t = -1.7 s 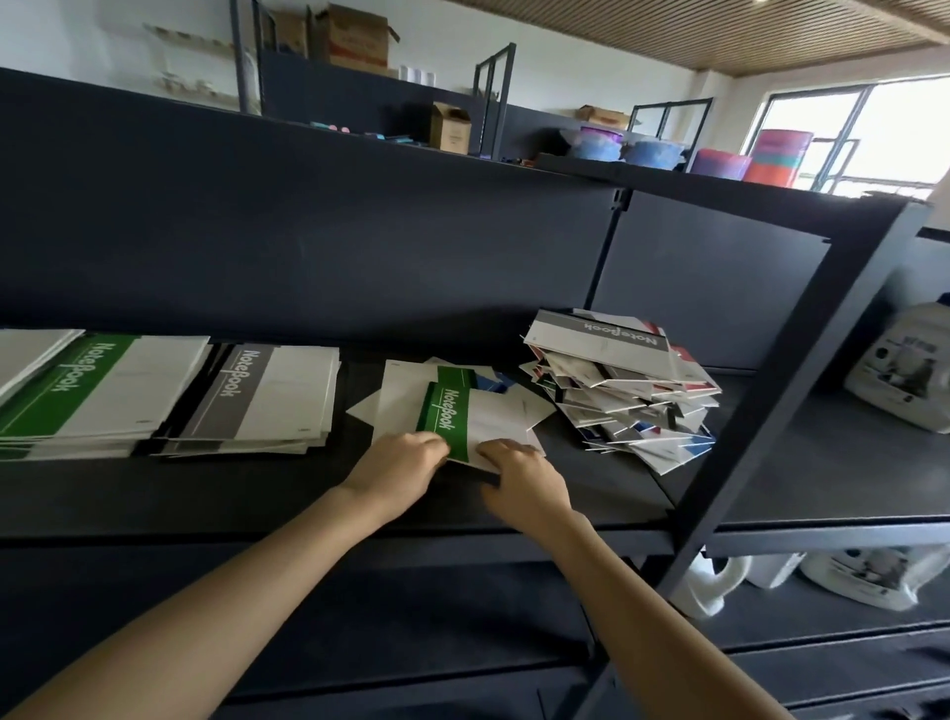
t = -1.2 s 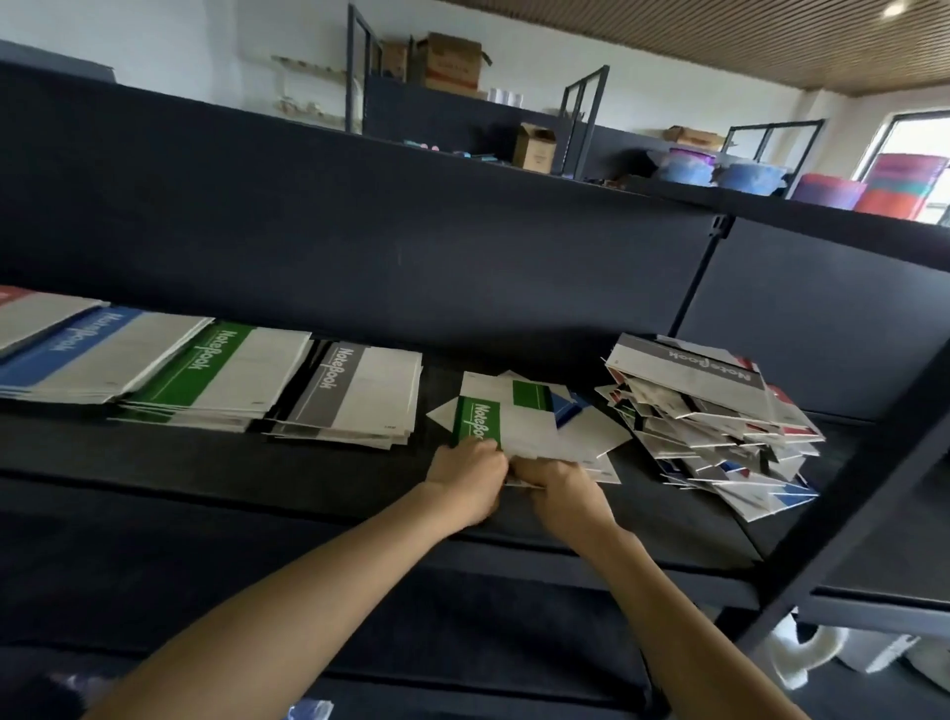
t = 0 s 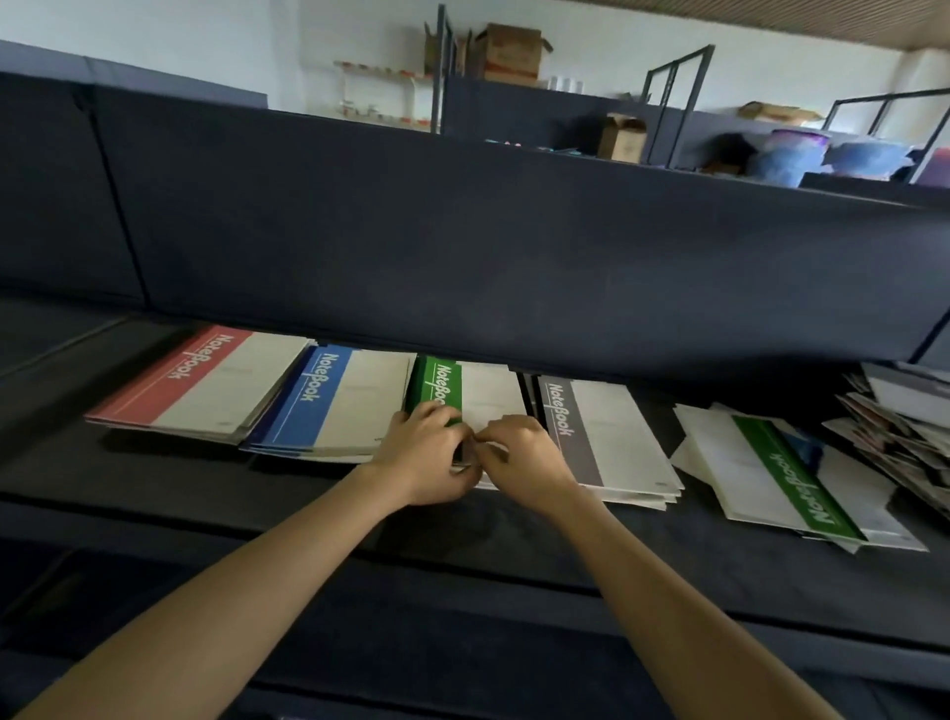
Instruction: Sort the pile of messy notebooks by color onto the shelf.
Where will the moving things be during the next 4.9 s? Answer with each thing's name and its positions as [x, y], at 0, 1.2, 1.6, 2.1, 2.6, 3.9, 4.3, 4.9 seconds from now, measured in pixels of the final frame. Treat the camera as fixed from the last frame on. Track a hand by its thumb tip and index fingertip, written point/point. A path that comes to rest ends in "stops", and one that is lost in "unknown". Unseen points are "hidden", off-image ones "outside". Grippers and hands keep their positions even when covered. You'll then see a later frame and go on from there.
green-striped notebook: [764, 472] [764, 472] [764, 472] [770, 464] [795, 384] [676, 439] [555, 411] [484, 409]
left hand: [480, 459]/[472, 425] [547, 439]/[532, 441] [655, 462]/[640, 456] [686, 465]/[671, 462] [698, 405]/[683, 413] [646, 476]/[616, 432] [502, 438]/[502, 407] [450, 426]/[448, 412]
right hand: [483, 441]/[473, 449] [572, 439]/[560, 431] [698, 459]/[703, 455] [726, 494]/[722, 476] [850, 473]/[828, 425] [715, 512]/[672, 474] [563, 482]/[547, 451] [492, 462]/[484, 449]

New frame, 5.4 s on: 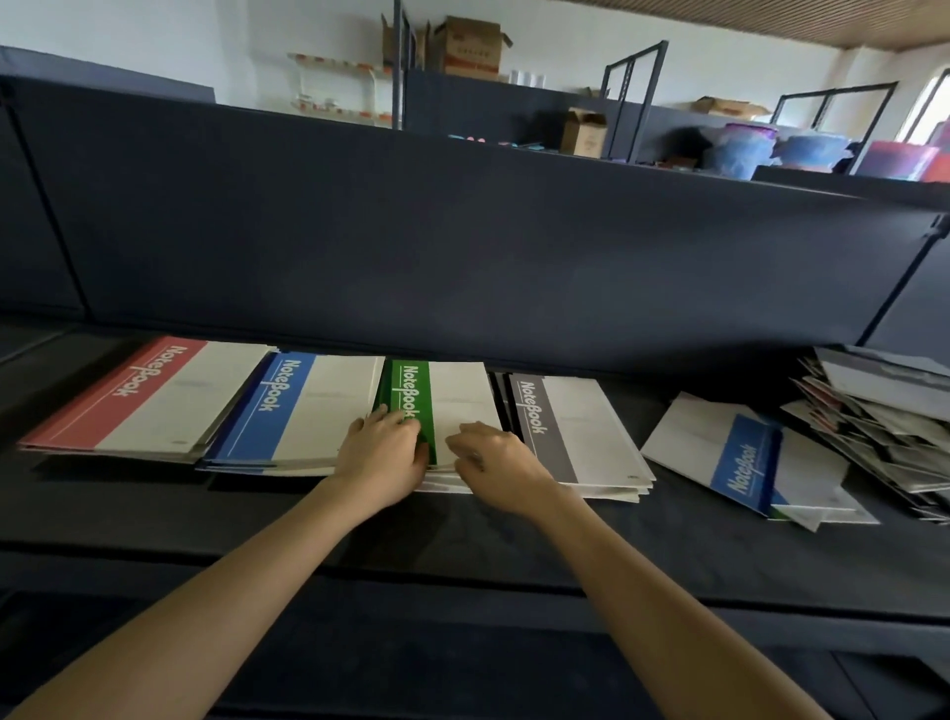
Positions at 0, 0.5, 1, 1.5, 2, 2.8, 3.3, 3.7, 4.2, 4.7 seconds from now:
green-striped notebook: [442, 410] [407, 413] stops
blue-striped notebook: [712, 450] [712, 450] [720, 446] [723, 437] [738, 405] [680, 344] [529, 373] [472, 392] [424, 399] [373, 398]
left hand: [427, 438]/[420, 427] [571, 435]/[572, 430] [670, 456]/[667, 441] [674, 459]/[672, 443] [676, 459]/[678, 443] [631, 372]/[629, 385] [513, 375]/[471, 337] [464, 424]/[442, 362] [434, 447]/[412, 400] [382, 449]/[358, 406]
right hand: [464, 459]/[455, 452] [594, 458]/[591, 429] [701, 486]/[708, 464] [717, 481]/[717, 466] [748, 462]/[734, 403] [759, 324]/[776, 275] [555, 462]/[552, 400] [482, 455]/[487, 414] [433, 459]/[444, 441] [380, 454]/[393, 426]

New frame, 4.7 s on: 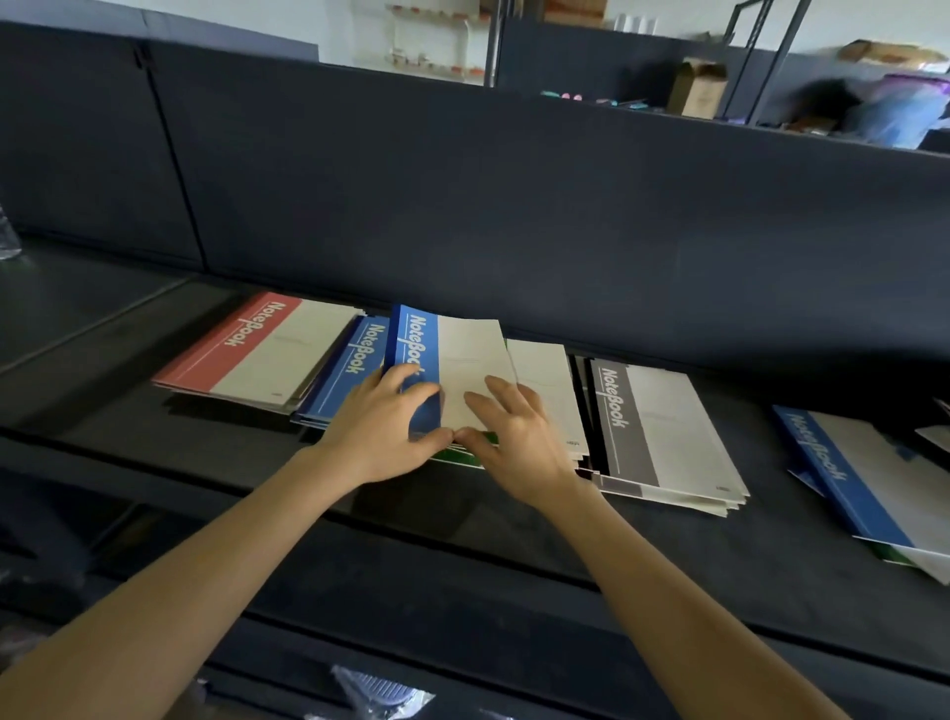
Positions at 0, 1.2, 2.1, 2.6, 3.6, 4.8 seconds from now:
blue-striped notebook: [453, 371] [424, 372] [395, 361] stops
blue-striped notebook: [879, 482] [879, 482] [879, 482] [884, 478] [819, 419] [542, 385]
left hand: [462, 426]/[440, 379] [418, 407]/[424, 385] [739, 485]/[715, 468] [811, 513]/[790, 482] [887, 463]/[907, 499] [522, 387]/[503, 322]
right hand: [458, 430]/[471, 403] [437, 430]/[455, 403] [735, 498]/[736, 471] [852, 522]/[861, 514] [914, 489]/[901, 483] [545, 430]/[544, 405]

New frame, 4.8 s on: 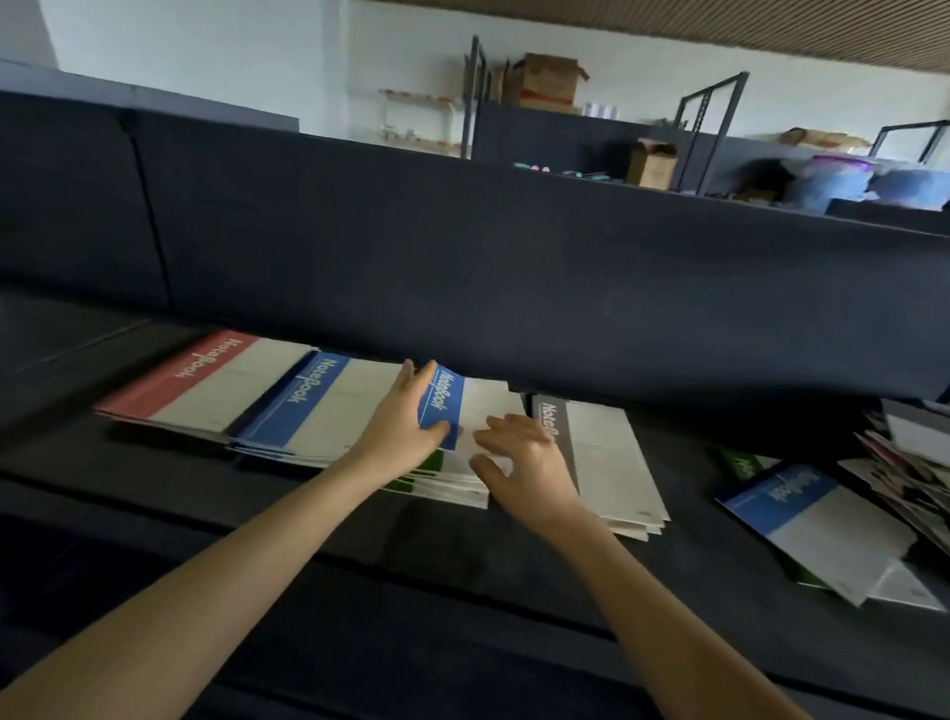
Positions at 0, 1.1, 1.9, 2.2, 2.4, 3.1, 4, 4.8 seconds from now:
blue-striped notebook: [472, 413] [352, 405] [358, 400] [358, 400] [358, 400] [358, 400] [358, 400] hidden
blue-striped notebook: [816, 527] [816, 527] [816, 527] [816, 527] [816, 527] [803, 515] [574, 398] [369, 405]
left hand: [451, 413]/[435, 353] [315, 426]/[314, 411] [604, 490]/[607, 465] [705, 518]/[713, 492] [749, 524]/[747, 489] [780, 489]/[775, 485] [535, 401]/[541, 384] [295, 443]/[300, 406]
right hand: [473, 456]/[475, 433] [329, 427]/[335, 431] [618, 504]/[625, 484] [726, 537]/[728, 522] [780, 553]/[785, 536] [825, 572]/[817, 559] [581, 452]/[569, 428] [308, 441]/[331, 442]

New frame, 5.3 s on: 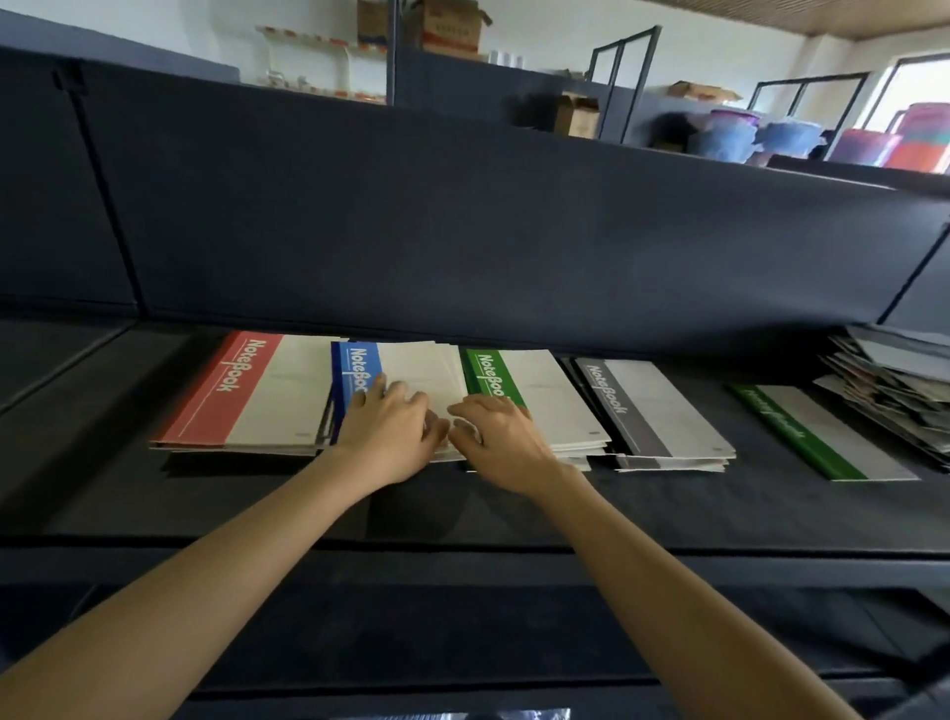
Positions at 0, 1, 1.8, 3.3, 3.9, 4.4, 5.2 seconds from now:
blue-striped notebook: [398, 389] [366, 377] stops
green-striped notebook: [821, 432] [807, 430] [815, 432] [548, 328] [426, 375] [412, 392] [413, 391]
left hand: [444, 415]/[423, 401] [798, 459]/[784, 435] [800, 439]/[821, 442] [507, 386]/[509, 349] [375, 420]/[384, 389] [386, 432]/[373, 416] [385, 430]/[377, 402]
right hand: [453, 425]/[448, 406] [806, 466]/[811, 455] [823, 454]/[819, 409] [574, 391]/[580, 356] [424, 436]/[437, 396] [412, 439]/[424, 420] [412, 437]/[430, 430]

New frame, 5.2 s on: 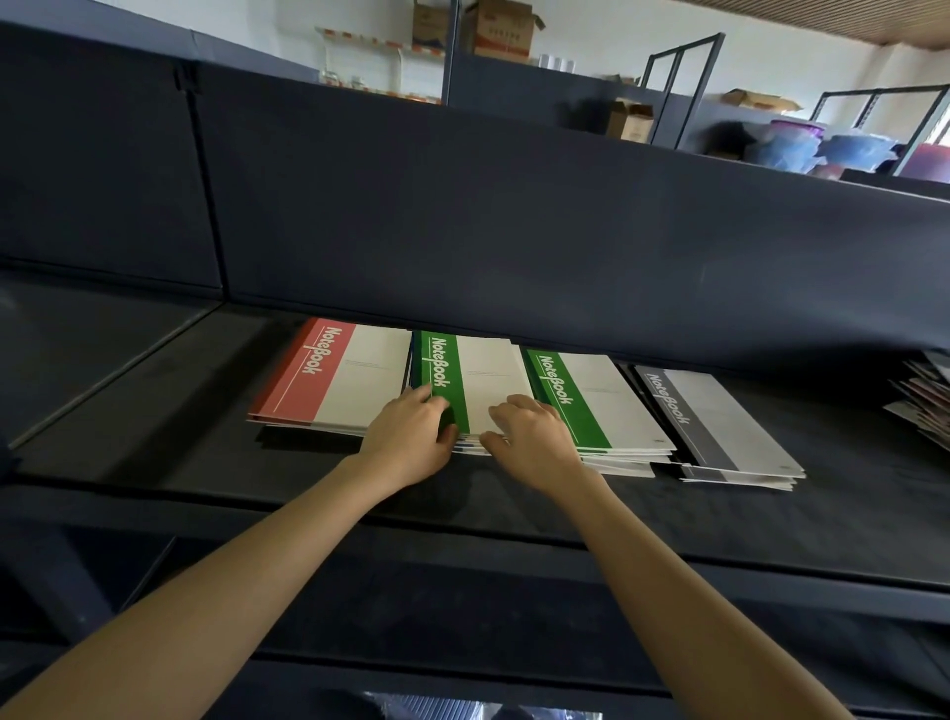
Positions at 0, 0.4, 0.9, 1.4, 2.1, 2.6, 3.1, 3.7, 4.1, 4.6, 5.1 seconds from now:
green-striped notebook: [475, 386] [477, 387] [486, 389] [520, 392] [576, 404] [563, 395] [563, 395] [563, 395] hidden hidden hidden
gray-striped notebook: outside outside outside outside outside outside outside outside outside outside [949, 393]
left hand: [459, 421]/[449, 394] [466, 426]/[459, 394] [478, 434]/[465, 394] [522, 434]/[510, 416] [607, 442]/[589, 426] [693, 448]/[678, 429] [927, 488]/[902, 452] outside [944, 421]/[928, 397] [925, 416]/[912, 400] [919, 407]/[927, 349]
right hand: [483, 430]/[497, 425] [491, 426]/[505, 426] [537, 400]/[548, 376] [583, 428]/[583, 392] [641, 431]/[624, 429] [699, 445]/[687, 432] [923, 510]/[904, 484] outside outside outside outside

